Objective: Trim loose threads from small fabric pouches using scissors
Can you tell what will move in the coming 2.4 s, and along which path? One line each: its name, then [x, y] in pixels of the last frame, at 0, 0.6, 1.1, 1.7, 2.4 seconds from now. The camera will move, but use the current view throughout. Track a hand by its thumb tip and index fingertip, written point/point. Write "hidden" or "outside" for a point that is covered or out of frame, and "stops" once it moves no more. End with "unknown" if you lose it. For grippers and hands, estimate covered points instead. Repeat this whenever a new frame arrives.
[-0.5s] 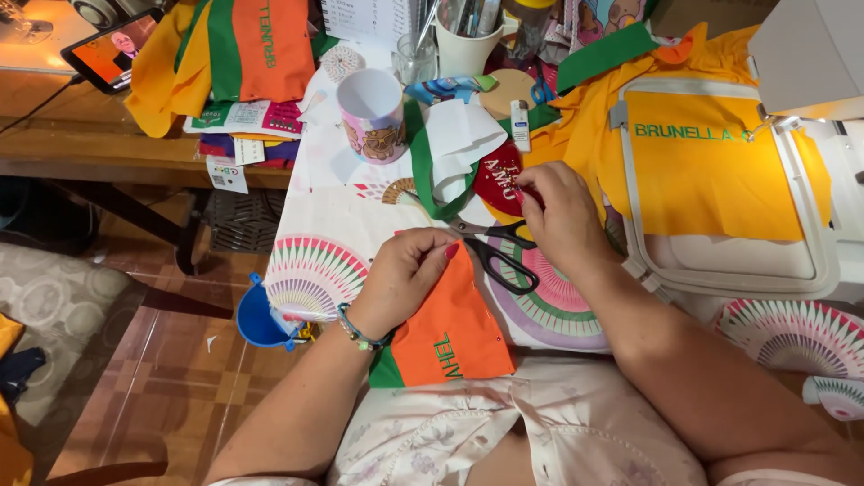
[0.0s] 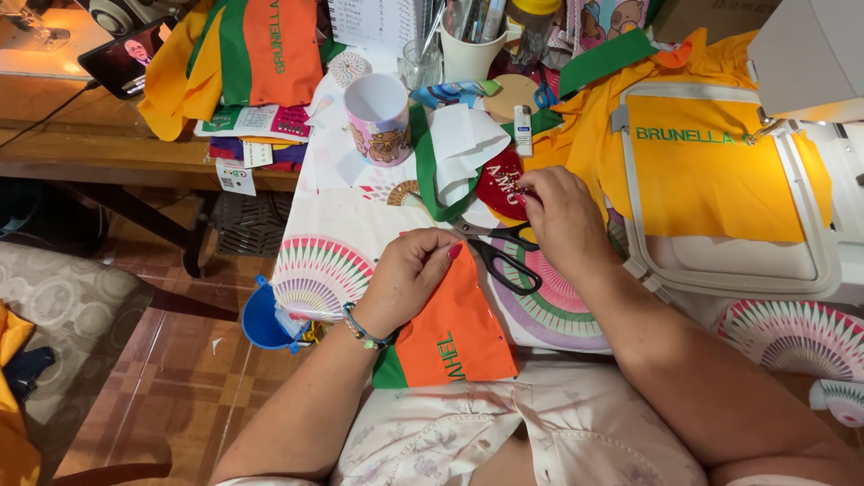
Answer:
orange and green embroidered fabric pouch: [448, 327] [450, 327] [452, 327] [454, 331] [475, 329]
left hand: [455, 244]/[466, 246] [456, 245]/[466, 248] [455, 246]/[469, 248] [462, 250]/[465, 253] [480, 256]/[489, 249]
right hand: [527, 197]/[523, 184] [526, 195]/[516, 189] [497, 235]/[491, 229] [487, 248]/[487, 243] [494, 242]/[490, 240]

